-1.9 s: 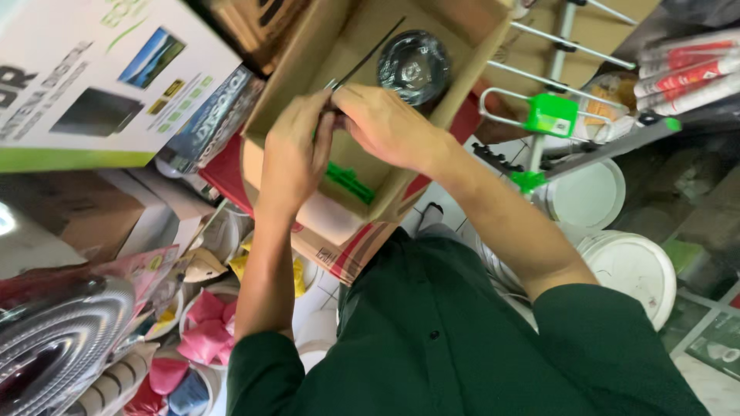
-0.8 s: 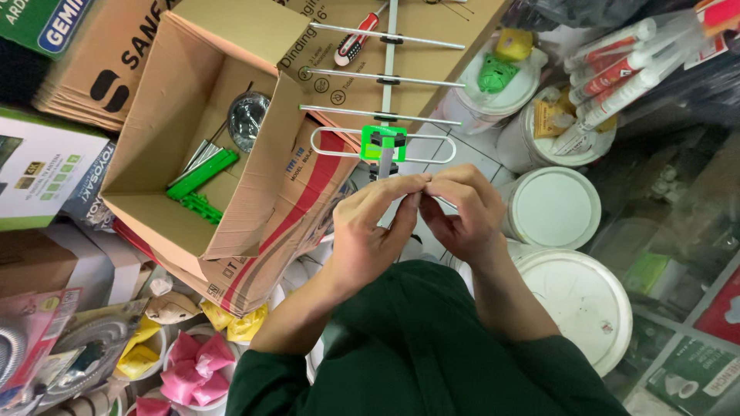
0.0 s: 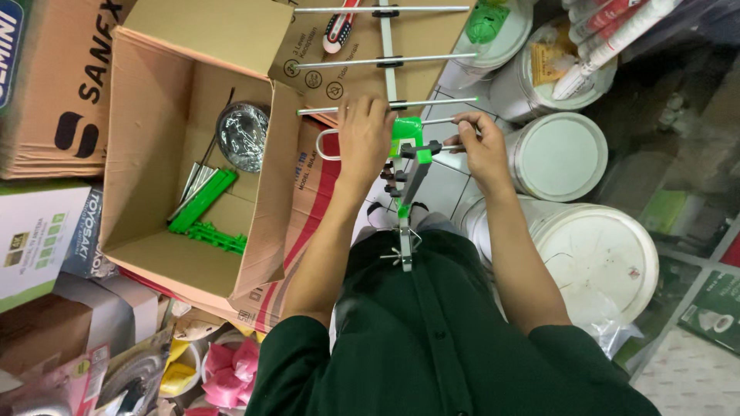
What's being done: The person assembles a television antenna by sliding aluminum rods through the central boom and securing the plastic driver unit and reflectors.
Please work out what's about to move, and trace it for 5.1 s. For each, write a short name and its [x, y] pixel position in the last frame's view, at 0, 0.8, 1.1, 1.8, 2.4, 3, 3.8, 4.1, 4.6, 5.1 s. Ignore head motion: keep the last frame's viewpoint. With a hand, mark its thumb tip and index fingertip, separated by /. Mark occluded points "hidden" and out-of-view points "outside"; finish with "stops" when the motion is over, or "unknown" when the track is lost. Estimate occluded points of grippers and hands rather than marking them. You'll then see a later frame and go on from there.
TV antenna with aluminum rods and green driver unit: [400, 132] [394, 132] [384, 147] [387, 147] [383, 150] [382, 148] [382, 147] stops
left hand: [393, 114]/[386, 106] [392, 74]/[384, 67] [400, 50]/[393, 40] [404, 41]/[399, 27] [410, 35]/[403, 25] [412, 32]/[405, 23] [414, 26]/[406, 19] [412, 22]/[403, 16] [370, 22]/[361, 21] [361, 47]/[353, 41]
right hand: [462, 125]/[457, 121] [484, 66]/[483, 59] [468, 44]/[465, 41] [467, 22]/[466, 26] [465, 21]/[461, 23] [474, 21]/[461, 15] [492, 14]/[448, 6] [536, 34]/[473, 13] [455, 56]/[455, 46] [369, 62]/[389, 56]

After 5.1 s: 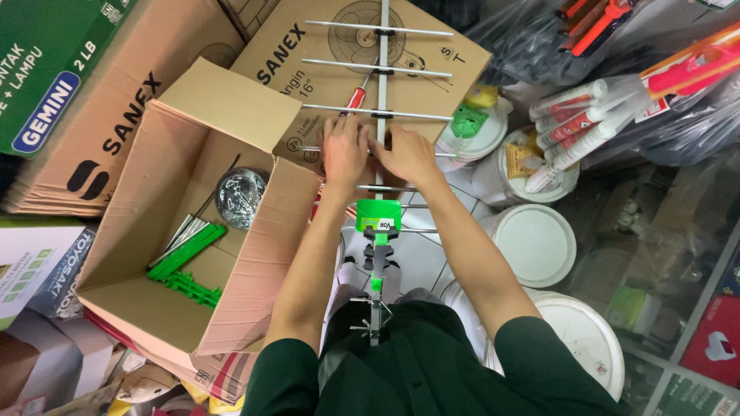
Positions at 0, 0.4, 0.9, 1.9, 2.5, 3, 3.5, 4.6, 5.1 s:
TV antenna with aluminum rods and green driver unit: [378, 210] [380, 214] [391, 219] [411, 215] [470, 226] [453, 235] [445, 247] stops
small green end cap: hidden hidden hidden hidden [369, 193] [352, 192] [363, 208] [364, 223] [367, 230]
left hand: [366, 131]/[359, 125] [363, 131]/[355, 111] [355, 139]/[344, 124] [363, 135]/[356, 132] [370, 201]/[364, 191] [346, 197]/[348, 184] [358, 214]/[359, 203] [354, 218]/[384, 221] [359, 224]/[398, 234]
right hand: [371, 143]/[389, 139] [374, 143]/[389, 149] [382, 149]/[393, 151] [389, 141]/[407, 144] [480, 184]/[497, 192] [473, 211]/[489, 229] [466, 231]/[476, 236] [462, 231]/[466, 231] [461, 224]/[464, 227]

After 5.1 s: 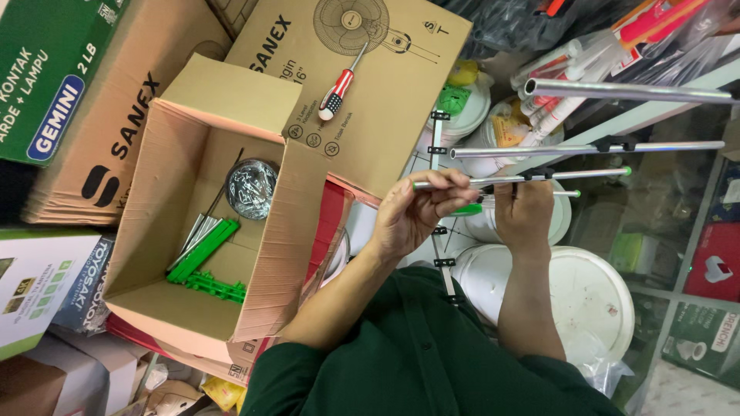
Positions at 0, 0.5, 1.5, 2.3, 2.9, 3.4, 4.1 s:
TV antenna with aluminum rods and green driver unit: [483, 196] [481, 197] [457, 207] [441, 201] [434, 181] [402, 164] [398, 174]
small green end cap: [414, 186] [405, 172] [347, 145] [328, 134] [321, 103] [306, 77] hidden
left hand: [406, 181]/[444, 186] [396, 170]/[436, 163] [456, 241]/[440, 209] [453, 224]/[432, 195] [444, 194]/[419, 170] [406, 171]/[385, 153] [404, 177]/[382, 160]
right hand: [498, 174]/[500, 178] [503, 165]/[513, 173] [449, 147]/[467, 153] [413, 130]/[429, 138] [401, 106]/[414, 118] [396, 114]/[398, 104] [406, 148]/[402, 114]

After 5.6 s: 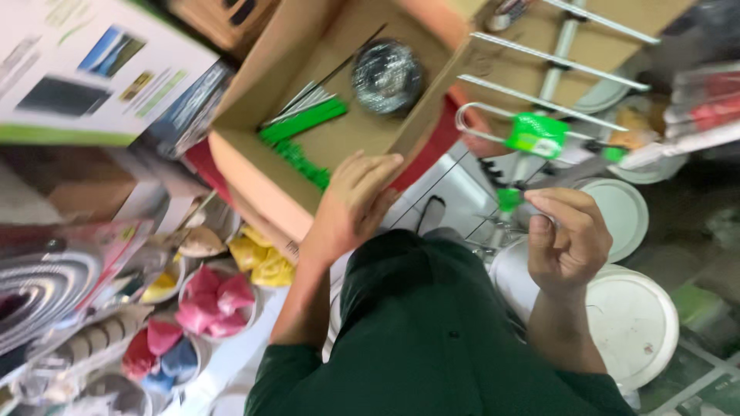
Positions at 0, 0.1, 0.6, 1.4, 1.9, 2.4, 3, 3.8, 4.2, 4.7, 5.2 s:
left hand: [391, 196]/[396, 162] [334, 201]/[337, 172] [242, 140]/[226, 112] [244, 141]/[233, 127] [247, 141]/[233, 127] [249, 143]/[235, 127] [245, 142]/[234, 122] [331, 206]/[329, 204] [468, 218]/[458, 218] [621, 216]/[597, 212] [524, 116]/[530, 124]
right hand: [533, 210]/[538, 200] [466, 224]/[464, 213] [286, 168]/[274, 155] [292, 168]/[301, 166] [294, 165]/[304, 163] [288, 172]/[296, 169] [282, 160]/[291, 159] [326, 218]/[321, 205] [471, 230]/[482, 217] [604, 216]/[623, 206] [626, 163]/[614, 158]

